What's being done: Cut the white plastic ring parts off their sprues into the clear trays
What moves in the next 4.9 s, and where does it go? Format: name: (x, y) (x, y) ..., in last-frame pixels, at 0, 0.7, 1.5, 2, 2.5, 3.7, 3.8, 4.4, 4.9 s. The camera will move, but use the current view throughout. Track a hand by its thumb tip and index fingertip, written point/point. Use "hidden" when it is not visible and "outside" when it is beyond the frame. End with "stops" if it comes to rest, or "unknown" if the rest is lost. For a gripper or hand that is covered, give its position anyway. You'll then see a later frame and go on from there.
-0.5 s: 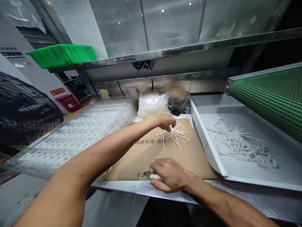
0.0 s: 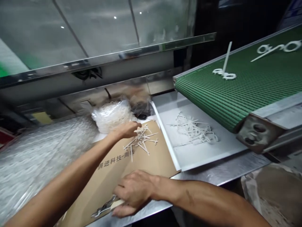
metal side cutters with cream handles: (109, 206) (112, 201) (115, 195) (115, 203) (119, 190) (116, 180) stops
white plastic ring sprue: hidden (185, 120) (173, 112) (114, 149) (119, 168) (124, 167) stops
white plastic ring: hidden hidden hidden hidden (107, 176) (102, 181) stops
white plastic ring: hidden hidden hidden hidden (124, 163) (126, 158) (126, 159) (128, 159) (129, 159)
left hand: (138, 132)/(142, 128) (179, 120)/(182, 120) (163, 112)/(165, 114) (105, 153)/(106, 152) (107, 178)/(109, 169) (104, 185)/(99, 178) stops
right hand: (110, 221)/(121, 194) (113, 215)/(123, 194) (113, 211)/(124, 188) (118, 211)/(124, 194) (122, 195)/(122, 187) (116, 185)/(119, 192) (115, 185)/(119, 192) (116, 183)/(122, 191) (115, 183)/(123, 191)

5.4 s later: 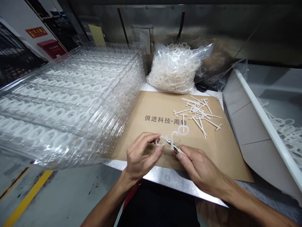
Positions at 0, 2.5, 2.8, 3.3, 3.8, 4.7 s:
metal side cutters with cream handles: (175, 148) (171, 155) (170, 159) (170, 162) (170, 162) (179, 141)
white plastic ring sprue: (174, 136) (201, 148) (201, 148) (201, 148) (183, 117) (172, 115)
white plastic ring: (160, 141) (69, 43) hidden hidden hidden hidden
white plastic ring: (184, 130) (211, 145) (211, 145) (195, 128) (179, 112) (162, 119)
left hand: (160, 145)/(161, 137) (72, 48)/(80, 45) (165, 96)/(175, 93) (214, 143)/(214, 145) (185, 111)/(185, 104) (162, 122)/(160, 117)
right hand: (177, 152)/(183, 165) (174, 161)/(170, 164) (173, 165)/(174, 166) (173, 173)/(175, 167) (173, 172)/(177, 169) (183, 148)/(179, 153)

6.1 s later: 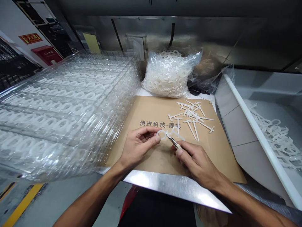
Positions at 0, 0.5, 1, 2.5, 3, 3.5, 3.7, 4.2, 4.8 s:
metal side cutters with cream handles: (175, 144) (175, 144) (173, 142) hidden hidden (168, 161) (164, 161) (161, 162) (169, 161)
white plastic ring sprue: (175, 131) (175, 132) (187, 137) hidden hidden hidden hidden hidden hidden
white plastic ring: (162, 134) (162, 135) (160, 134) outside hidden hidden hidden hidden hidden
left hand: (161, 138)/(161, 132) (162, 139)/(161, 132) (161, 137)/(160, 130) outside unknown

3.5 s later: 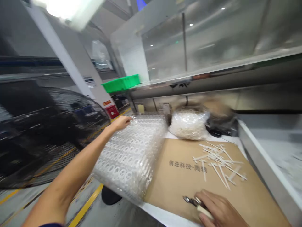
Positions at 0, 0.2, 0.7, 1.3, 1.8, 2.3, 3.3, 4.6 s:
metal side cutters with cream handles: (196, 204) (192, 204) (190, 203) (196, 203) (191, 202) (198, 191) (198, 186) (196, 191)
white plastic ring sprue: hidden hidden hidden outside (208, 144) (187, 169) (182, 167) (188, 175)
white plastic ring: hidden hidden hidden hidden (203, 139) (181, 169) (178, 171) (180, 181)
white plastic ring: hidden hidden hidden hidden hidden hidden (186, 162) (194, 169)
left hand: (130, 122)/(132, 122) (149, 121)/(151, 119) (284, 169)/(286, 168) outside (210, 141)/(204, 138) (178, 177)/(180, 172) (178, 175)/(179, 176) (182, 185)/(180, 177)
right hand: (201, 212)/(194, 203) (198, 214)/(196, 206) (194, 220)/(195, 201) (197, 218)/(198, 203) (192, 213)/(197, 198) (198, 202)/(202, 192) (202, 194)/(203, 188) (198, 197)/(201, 208)

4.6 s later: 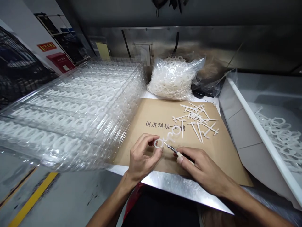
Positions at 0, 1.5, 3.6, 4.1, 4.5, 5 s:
metal side cutters with cream handles: (175, 151) (175, 150) hidden hidden hidden (167, 162)
white plastic ring sprue: (169, 136) (175, 140) (197, 132) (197, 132) (197, 132) (189, 128)
white plastic ring: (159, 143) (161, 146) (17, 142) (62, 69) hidden hidden
left hand: (160, 147)/(159, 139) (162, 149)/(162, 141) (15, 150)/(34, 122) (68, 70)/(68, 67) (69, 64)/(70, 64) (183, 114)/(188, 114)

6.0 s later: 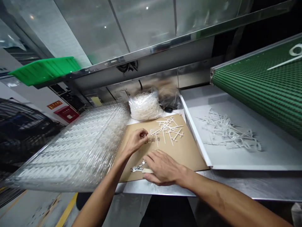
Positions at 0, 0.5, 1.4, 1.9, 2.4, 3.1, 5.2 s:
metal side cutters with cream handles: (141, 168) (146, 161) (151, 148) (151, 148) (151, 148) (152, 148) hidden
white plastic ring sprue: (151, 135) (145, 138) (150, 139) (152, 140) (153, 140) (154, 141) hidden
white plastic ring: (145, 135) (140, 141) (139, 143) (140, 144) (140, 144) (141, 144) (66, 116)
left hand: (148, 138)/(148, 136) (141, 143)/(141, 140) (139, 146)/(138, 140) (139, 146)/(139, 141) (139, 146)/(140, 141) (141, 148)/(141, 142) (65, 119)/(69, 116)
right hand: (143, 177)/(146, 165) (148, 167)/(147, 158) (150, 151)/(152, 155) (151, 151)/(153, 157) (151, 150)/(154, 159) (152, 150)/(156, 160) unknown

